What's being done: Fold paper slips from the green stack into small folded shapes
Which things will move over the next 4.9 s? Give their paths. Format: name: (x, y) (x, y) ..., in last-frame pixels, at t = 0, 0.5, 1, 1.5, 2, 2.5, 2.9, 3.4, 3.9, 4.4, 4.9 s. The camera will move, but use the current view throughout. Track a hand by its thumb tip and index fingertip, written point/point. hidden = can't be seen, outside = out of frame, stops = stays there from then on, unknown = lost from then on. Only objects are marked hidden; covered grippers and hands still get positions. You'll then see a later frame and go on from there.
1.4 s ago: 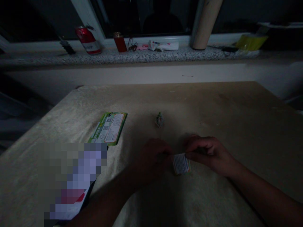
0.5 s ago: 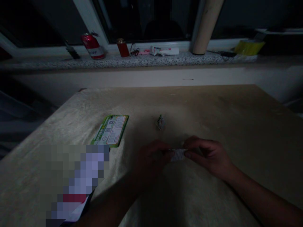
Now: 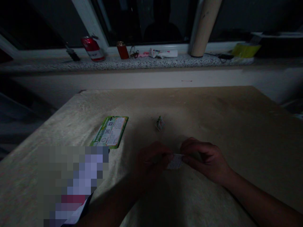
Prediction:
small folded printed paper slip: (175, 161) (177, 166) (186, 181) (192, 192) (197, 190) (191, 174) (193, 180) (186, 165) (177, 158) (179, 150) (182, 144)
left hand: (170, 156)/(171, 157) (171, 154)/(171, 162) (182, 186)/(181, 179) (186, 207)/(179, 186) (188, 199)/(183, 185) (180, 174)/(185, 157) (182, 173)/(187, 166) (176, 166)/(178, 168) (169, 159)/(170, 161) (171, 157)/(168, 162) (171, 156)/(172, 145)
right hand: (183, 159)/(182, 158) (182, 158)/(181, 155) (187, 173)/(185, 171) (191, 181)/(189, 179) (190, 181)/(188, 177) (180, 158)/(174, 142) (179, 156)/(173, 142) (187, 147)/(183, 144) (184, 170)/(181, 167) (181, 170)/(177, 162) (188, 148)/(183, 146)

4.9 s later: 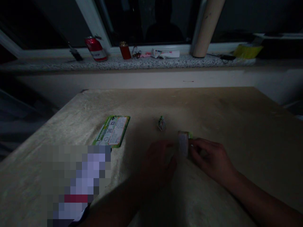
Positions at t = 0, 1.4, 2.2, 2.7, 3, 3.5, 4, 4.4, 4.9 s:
small folded printed paper slip: (184, 144) (185, 155) (184, 155) (185, 154) (185, 153) (182, 152) stops
left hand: (173, 156)/(174, 145) (178, 162)/(179, 163) (175, 155)/(174, 159) (175, 155)/(175, 159) (176, 155)/(175, 157) (175, 156)/(171, 160) (174, 154)/(170, 158) stops
right hand: (190, 148)/(185, 146) (184, 157)/(180, 160) (185, 158)/(180, 157) (184, 157)/(181, 158) (185, 161)/(183, 158) (184, 161)/(183, 159) (186, 160)/(180, 161) (186, 161)/(176, 155) (183, 159)/(174, 148)

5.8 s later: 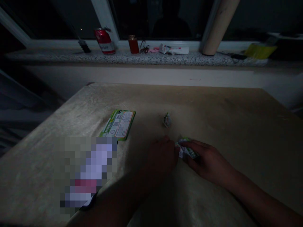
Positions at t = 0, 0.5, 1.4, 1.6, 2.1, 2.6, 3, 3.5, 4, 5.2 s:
small folded printed paper slip: (186, 148) (185, 148) (186, 148) (187, 149) (186, 149) (186, 149) (185, 149) (183, 148) (181, 150) (179, 150)
left hand: (178, 147)/(174, 152) (178, 148)/(174, 153) (178, 147)/(175, 150) (177, 147)/(176, 147) (177, 146)/(176, 146) (177, 147)/(176, 147) (177, 146)/(176, 148) (179, 150)/(174, 151) (179, 150)/(172, 152) (168, 150)/(165, 149)
right hand: (188, 157)/(178, 146) (190, 151)/(183, 140) (188, 150)/(181, 144) (188, 150)/(180, 145) (188, 150)/(180, 145) (187, 149)/(181, 145) (183, 149)/(182, 147) (184, 149)/(182, 148) (183, 148)/(181, 148) (182, 147)/(182, 148)

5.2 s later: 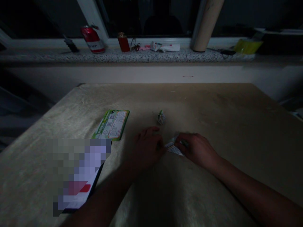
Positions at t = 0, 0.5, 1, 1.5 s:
left hand: (163, 147)/(161, 147) (172, 148)/(174, 150) (178, 152)/(172, 150) (187, 157)/(174, 147)

